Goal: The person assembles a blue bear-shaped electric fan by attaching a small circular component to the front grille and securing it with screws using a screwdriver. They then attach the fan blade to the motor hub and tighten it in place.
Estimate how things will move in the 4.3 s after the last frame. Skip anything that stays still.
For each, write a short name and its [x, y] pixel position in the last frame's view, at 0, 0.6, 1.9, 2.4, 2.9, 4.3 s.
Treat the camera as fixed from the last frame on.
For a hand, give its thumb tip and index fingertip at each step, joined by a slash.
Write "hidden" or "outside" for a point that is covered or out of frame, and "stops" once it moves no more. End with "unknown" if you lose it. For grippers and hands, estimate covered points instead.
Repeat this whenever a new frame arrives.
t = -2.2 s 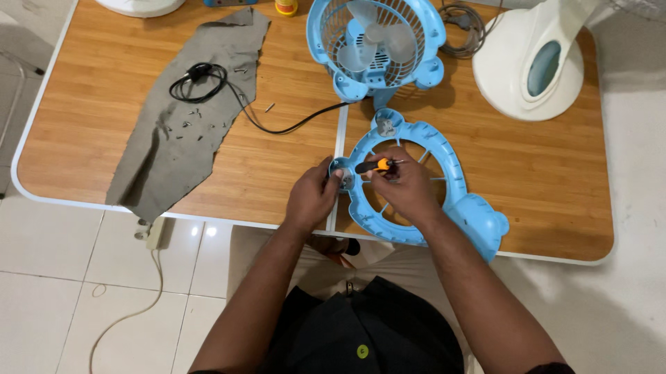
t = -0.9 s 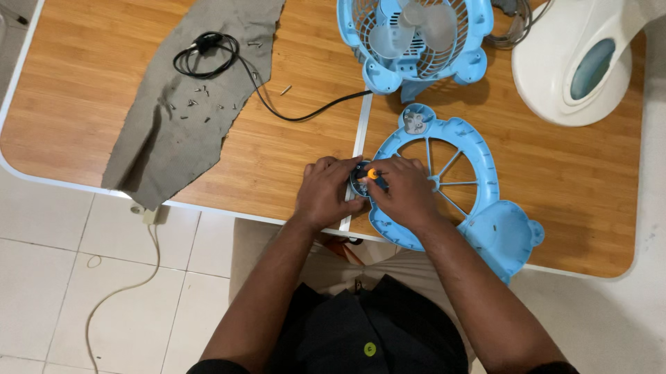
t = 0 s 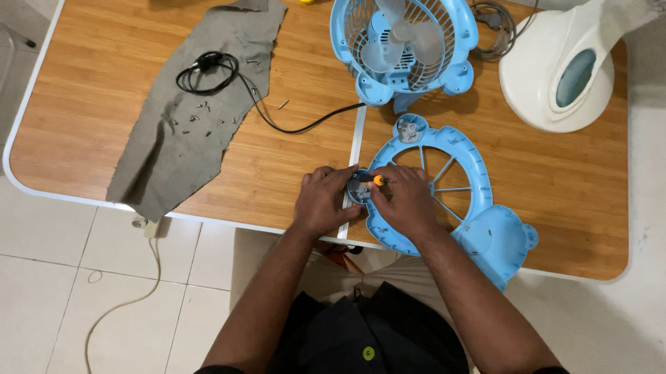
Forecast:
orange and black screwdriver: [376, 180] [387, 178] [405, 183] [411, 184] [411, 195] [393, 176]
small metal screw: hidden hidden hidden [359, 144] [384, 177] [372, 179]
left hand: [359, 211]/[355, 166] [351, 205]/[346, 161] [258, 93]/[255, 89] [350, 146]/[359, 137] [379, 183]/[384, 173] [368, 186]/[367, 179]
right hand: [371, 187]/[372, 175] [381, 183]/[388, 174] [397, 188]/[404, 178] [406, 182]/[409, 177] [407, 204]/[411, 190] [404, 186]/[387, 166]

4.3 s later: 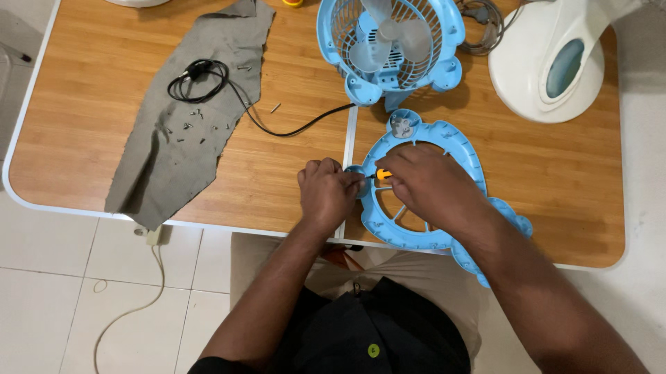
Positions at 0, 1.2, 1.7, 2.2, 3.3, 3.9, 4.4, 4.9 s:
orange and black screwdriver: [384, 175] [385, 181] [381, 182] [378, 181] hidden hidden hidden [365, 177]
left hand: [361, 185]/[360, 178] [359, 190]/[360, 183] [355, 189]/[360, 186] [359, 191]/[360, 185] [344, 197]/[338, 162] [358, 197]/[352, 158] [360, 197]/[353, 156] [361, 197]/[353, 153]
right hand: [395, 184]/[378, 165] [395, 186]/[384, 173] [389, 186]/[379, 172] [386, 188]/[375, 173] [379, 192]/[361, 175] [372, 177]/[360, 160] [359, 174]/[372, 160] [362, 175]/[376, 163]

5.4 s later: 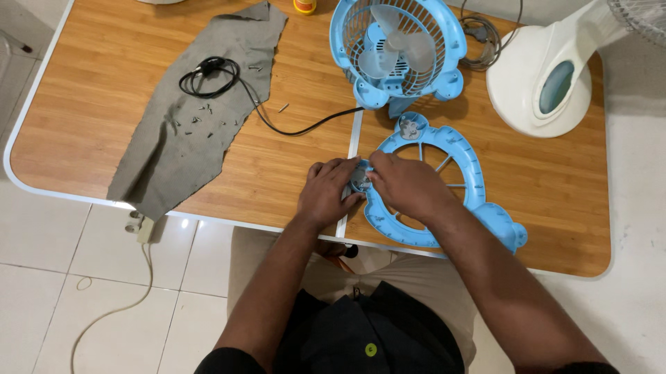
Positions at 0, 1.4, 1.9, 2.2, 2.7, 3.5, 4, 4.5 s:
right hand: [368, 173]/[381, 162] [379, 172]/[394, 163] [374, 172]/[390, 162] [374, 173]/[384, 159] [371, 174]/[383, 165] [373, 173]/[386, 165] [380, 178]/[394, 165] [380, 181]/[393, 168]

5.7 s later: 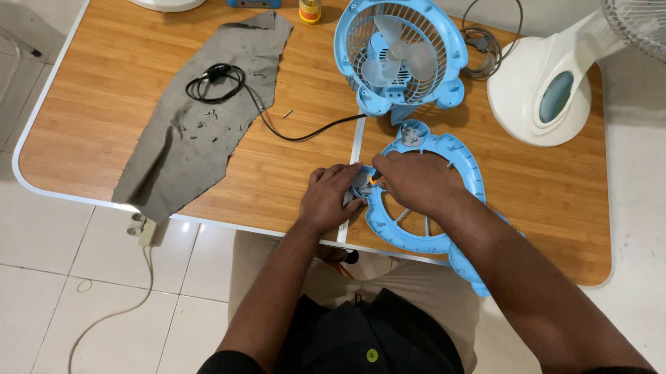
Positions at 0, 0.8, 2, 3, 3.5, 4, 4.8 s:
orange and black screwdriver: [376, 177] [380, 178] [415, 184] [400, 180] [401, 180] [405, 178] [403, 183]
left hand: [363, 204]/[359, 163] [362, 204]/[359, 163] [356, 204]/[355, 166] [260, 114]/[258, 105] [263, 111]/[260, 109] [270, 112]/[265, 108] [306, 158]/[305, 157]
right hand: [379, 187]/[387, 174] [372, 183]/[394, 179] [411, 190]/[422, 178] [403, 186]/[407, 176] [403, 186]/[407, 177] [407, 184]/[411, 175] [407, 189]/[411, 179]

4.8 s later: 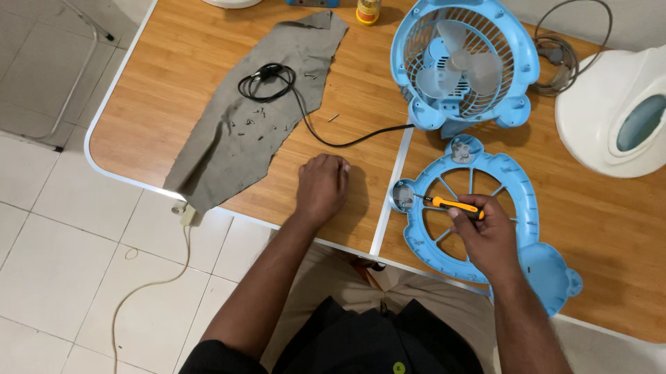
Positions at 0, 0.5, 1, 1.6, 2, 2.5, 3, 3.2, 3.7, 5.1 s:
orange and black screwdriver: [450, 205] [459, 205] [451, 213] [422, 222] [422, 219] [426, 197] [405, 193] [406, 193] [404, 194] [428, 173]
small metal screw: hidden [379, 192] [401, 207] [405, 211] [403, 210] hidden hidden hidden [395, 182] [397, 182]
left hand: [346, 169]/[345, 167] [374, 194]/[377, 194] [398, 208]/[404, 208] [398, 212]/[405, 215] [399, 210]/[403, 213] [385, 214]/[385, 178] [389, 216]/[387, 178] [390, 215]/[387, 177] [389, 212]/[387, 177] [398, 215]/[390, 178]
right hand: [454, 212]/[459, 200] [462, 208]/[465, 197] [432, 211]/[433, 206] [406, 219]/[406, 208] [406, 218]/[406, 208] [413, 198]/[415, 186] [403, 201]/[402, 183] [403, 198]/[402, 181] [402, 198]/[402, 182] [430, 180]/[434, 161]

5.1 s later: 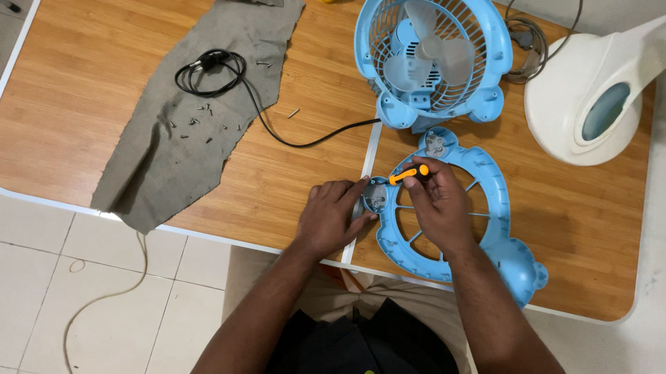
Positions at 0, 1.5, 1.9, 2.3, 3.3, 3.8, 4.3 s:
orange and black screwdriver: [406, 175] [393, 176] [394, 175] [393, 174] [385, 177] [377, 176] [382, 172]
right hand: [408, 182]/[412, 161] [392, 186]/[397, 163] [393, 186]/[397, 162] [384, 178]/[401, 167] [386, 178]/[396, 169] [379, 174]/[398, 163] [378, 174]/[399, 165]

